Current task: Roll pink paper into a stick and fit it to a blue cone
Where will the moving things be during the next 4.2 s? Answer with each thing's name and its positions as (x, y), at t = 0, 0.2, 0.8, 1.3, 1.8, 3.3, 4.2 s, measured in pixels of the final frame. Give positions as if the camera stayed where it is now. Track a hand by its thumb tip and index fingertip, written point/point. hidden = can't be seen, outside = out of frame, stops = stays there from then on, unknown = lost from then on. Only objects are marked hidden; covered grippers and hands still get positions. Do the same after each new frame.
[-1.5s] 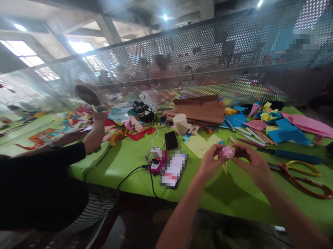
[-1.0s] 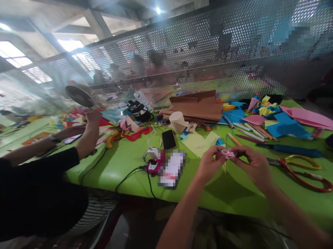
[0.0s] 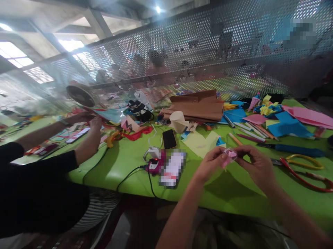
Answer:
small pink paper piece: (229, 156) (229, 158) (225, 155) (225, 156) (230, 156) (236, 152) (245, 150)
left hand: (228, 154)/(228, 156) (231, 157)/(227, 157) (232, 158)/(223, 155) (233, 157)/(225, 157) (231, 154)/(226, 156) (230, 154)/(223, 153) (214, 138)/(209, 128)
right hand: (234, 157)/(234, 152) (234, 157)/(234, 153) (233, 159)/(232, 153) (232, 159)/(228, 154) (232, 158)/(229, 153) (240, 151)/(239, 147) (245, 149)/(242, 144)

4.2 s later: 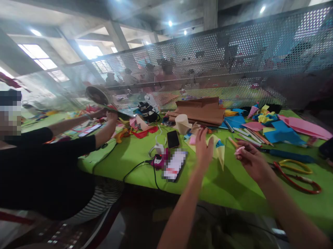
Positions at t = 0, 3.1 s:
left hand: (213, 138)/(210, 130) (221, 157)/(226, 142)
right hand: (240, 149)/(238, 145) (229, 152)/(228, 130)

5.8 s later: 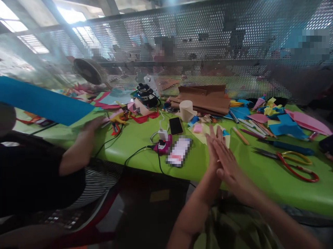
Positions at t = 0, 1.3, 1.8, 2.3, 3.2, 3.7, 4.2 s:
small pink paper piece: hidden hidden hidden (230, 153) (237, 155) (233, 158) hidden
left hand: (212, 155)/(212, 137) (219, 147)/(220, 133) (220, 143)/(229, 130) (218, 138)/(236, 131) (220, 139)/(236, 134) (217, 140)/(234, 135) (246, 152)/(243, 138)
right hand: (215, 165)/(215, 139) (215, 150)/(217, 129) (215, 141)/(221, 121) (227, 130)/(225, 114) (232, 129)/(229, 113) (227, 134)/(227, 120) (236, 129)/(236, 116)

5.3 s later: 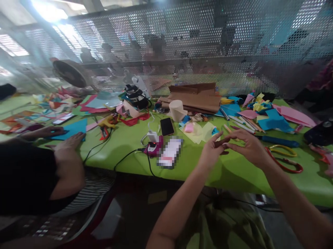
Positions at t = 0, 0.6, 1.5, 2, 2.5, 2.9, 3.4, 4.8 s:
blue and yellow paper cone: (215, 134) (215, 134) (215, 134) (215, 134) (215, 134) (215, 134) (216, 139) (226, 135)
left hand: (230, 144)/(223, 132) (235, 148)/(229, 141) (233, 143)/(227, 141) (233, 146)/(233, 140) (235, 148)/(237, 137) (230, 137)/(230, 135) (221, 138)/(211, 140) (229, 141)/(228, 138)
right hand: (227, 143)/(225, 139) (233, 143)/(232, 142) (237, 142)/(231, 142) (233, 149)/(228, 139) (232, 151)/(231, 147) (234, 146)/(234, 148) (239, 141)/(238, 142) (234, 139)/(234, 140)

